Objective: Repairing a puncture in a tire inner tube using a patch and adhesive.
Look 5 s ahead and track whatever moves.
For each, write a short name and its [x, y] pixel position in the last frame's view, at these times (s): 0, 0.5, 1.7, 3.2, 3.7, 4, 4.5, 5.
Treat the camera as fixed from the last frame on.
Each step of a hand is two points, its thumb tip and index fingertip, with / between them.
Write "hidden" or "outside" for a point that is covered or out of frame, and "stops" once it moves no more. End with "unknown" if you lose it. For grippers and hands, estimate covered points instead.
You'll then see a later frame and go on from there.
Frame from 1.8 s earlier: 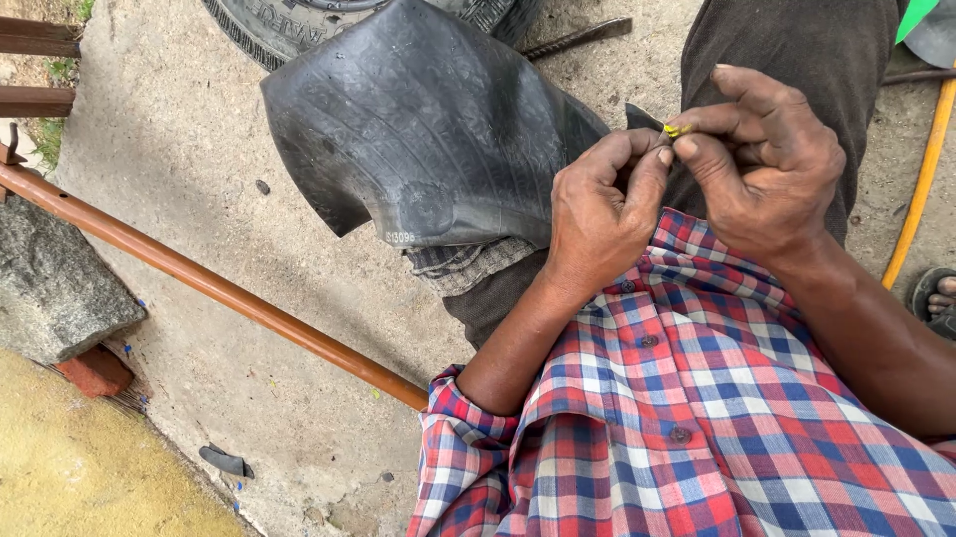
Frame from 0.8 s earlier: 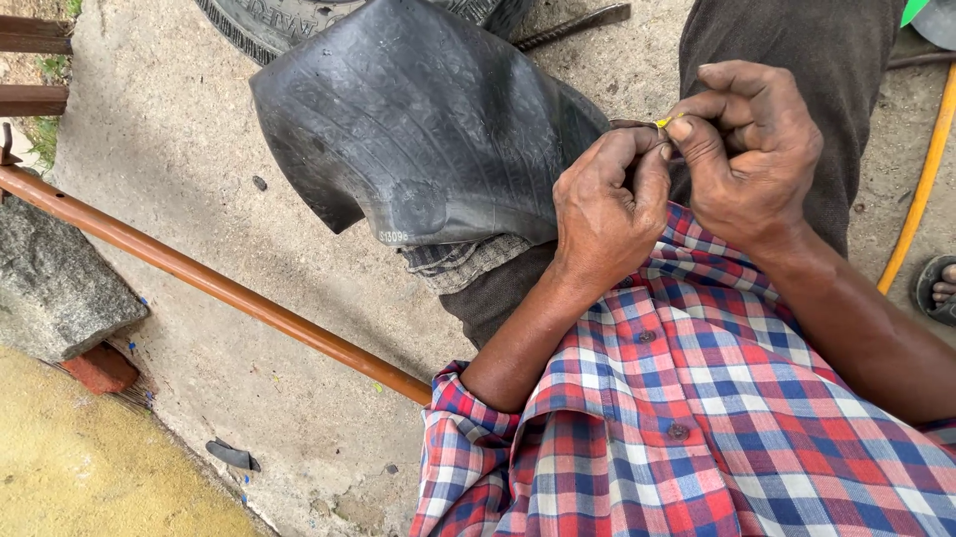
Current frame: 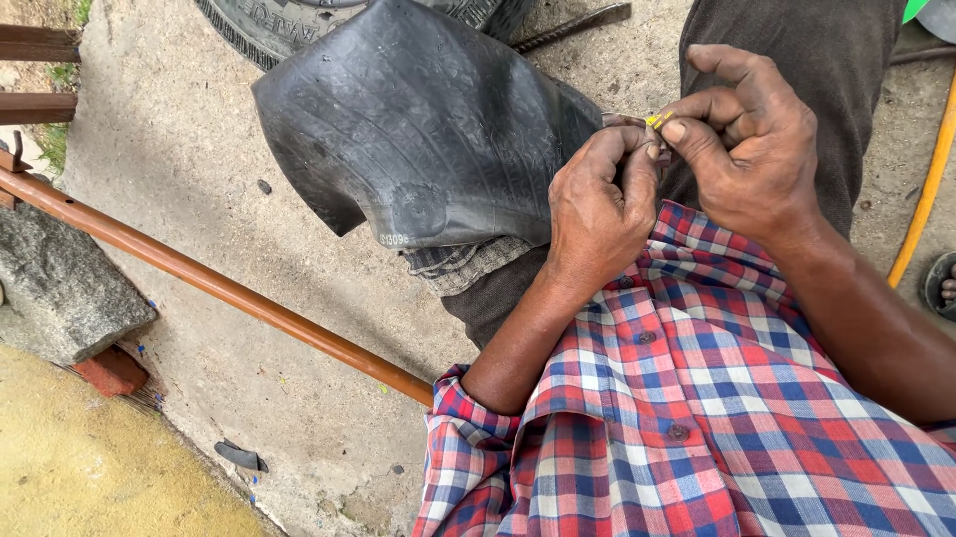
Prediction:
yellow and black tube patch: [647, 124] [646, 126] [662, 132] [667, 124] [666, 123] [667, 114] [666, 109] [676, 110]
silver foil patch backing: [633, 127] [642, 132] [652, 137] [656, 133] [654, 128] [651, 123] [645, 118] [656, 123]
left hand: [646, 148]/[647, 147] [648, 149]/[648, 152] [665, 151]/[659, 148] [665, 148]/[666, 146] [667, 147]/[666, 150] [668, 149]/[667, 152] [654, 140]/[657, 141] [675, 135]/[668, 143]
right hand: [672, 120]/[697, 74] [666, 122]/[686, 79] [676, 118]/[695, 79] [686, 108]/[709, 76] [684, 105]/[705, 67] [689, 96]/[713, 70] [705, 102]/[719, 51] [696, 95]/[723, 53]

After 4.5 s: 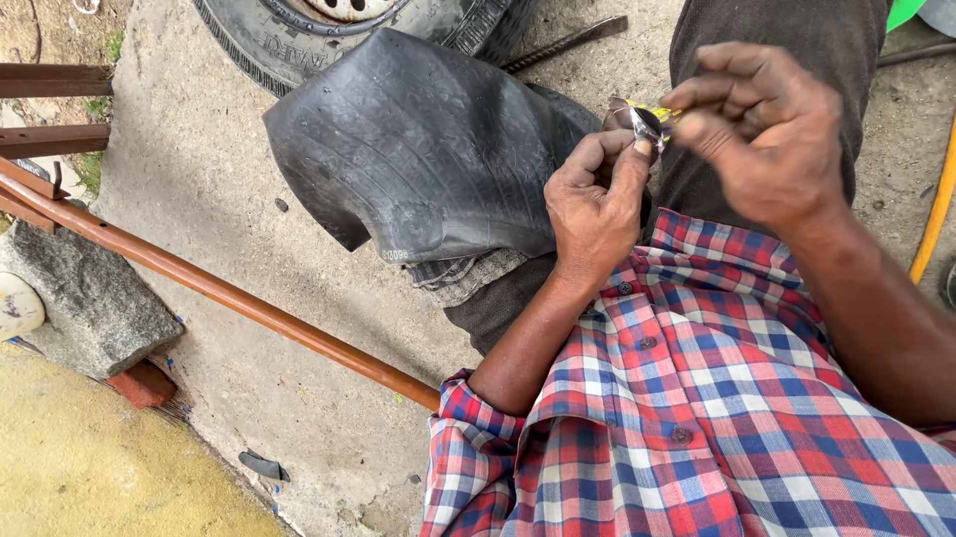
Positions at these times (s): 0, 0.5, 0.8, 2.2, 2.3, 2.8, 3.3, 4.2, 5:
yellow and black tube patch: [651, 118] [661, 118] [671, 112] [456, 264] [460, 306] [479, 314] [457, 272] [434, 212] [416, 228]
silver foil patch backing: [636, 125] [646, 130] [655, 133] [438, 335] stops
black rubber inner tube: [424, 149] [424, 149] [424, 149] [424, 149] [424, 149] [424, 149] [424, 149] [438, 180] [429, 188]
left hand: [642, 147]/[646, 149] [661, 142]/[656, 150] [652, 150]/[647, 161] [375, 314]/[412, 266] [393, 304]/[429, 254] [447, 297]/[452, 253] [425, 285]/[404, 255] [394, 264]/[379, 253] [393, 263]/[382, 251]
right hand: [686, 110]/[697, 60] [680, 103]/[703, 61] [700, 76]/[723, 36] [516, 244]/[489, 224] [523, 297]/[496, 296] [520, 328]/[496, 337] [484, 263]/[464, 217] [445, 185]/[430, 152] [428, 195]/[406, 166]

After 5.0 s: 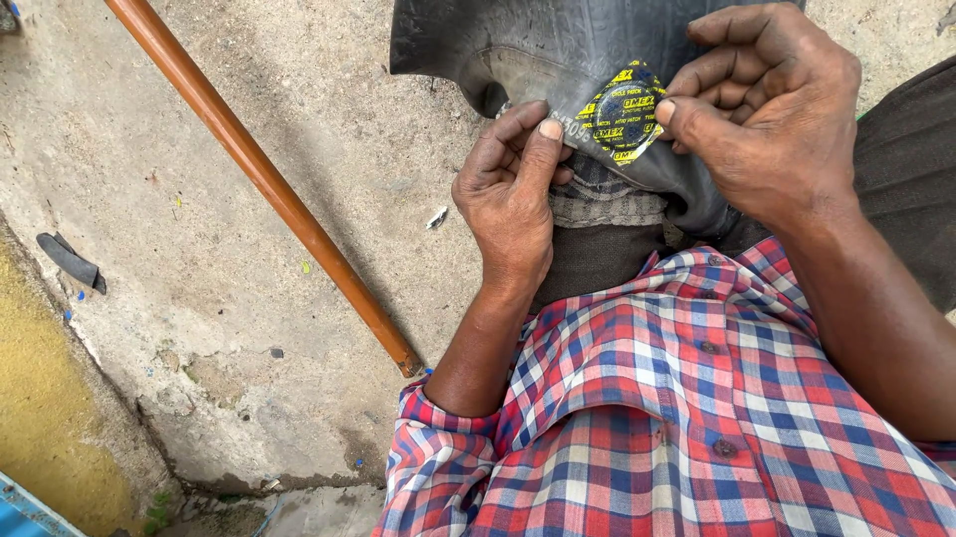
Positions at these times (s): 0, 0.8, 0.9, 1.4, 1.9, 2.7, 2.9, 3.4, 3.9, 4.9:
yellow and black tube patch: [623, 113] [629, 103] [627, 107] [623, 116] [619, 118] [624, 116] [620, 113] [611, 96] [614, 106] [623, 93]
black rubber inner tube: [583, 72] [577, 62] [572, 64] [580, 52] [570, 40] [586, 38] [581, 26] [559, 32] [571, 24] [582, 19]
left hand: [551, 131]/[543, 107] [551, 127]/[542, 103] [556, 124]/[541, 96] [557, 124]/[545, 107] [548, 129]/[536, 113] [561, 114]/[546, 103] [555, 116]/[542, 102] [556, 109]/[539, 89] [548, 109]/[535, 93] [561, 101]/[548, 83]
right hand: [680, 88]/[698, 33] [611, 117]/outside unknown

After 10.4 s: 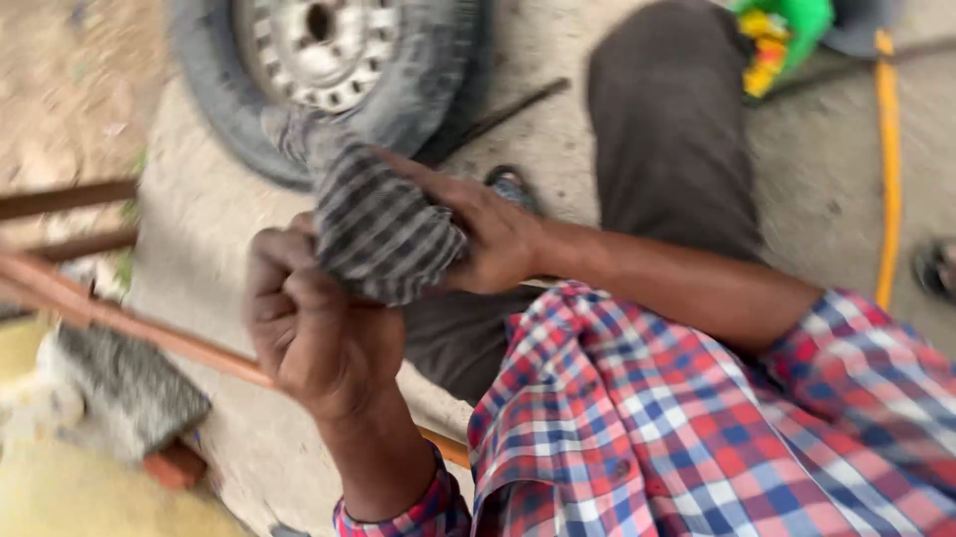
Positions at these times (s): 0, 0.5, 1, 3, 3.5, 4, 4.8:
gray checkered cloth: [381, 221] [492, 160] [593, 104] stops
metal tire lever: [485, 124] [485, 124] [485, 124] [485, 124] [485, 124] [529, 141] [503, 181]
left hand: [299, 281]/[319, 279] [366, 243]/[351, 248] [379, 249]/[355, 249] [494, 374]/[482, 363] [422, 435]/[438, 423] [281, 393]/[256, 398] [284, 370]/[268, 378]

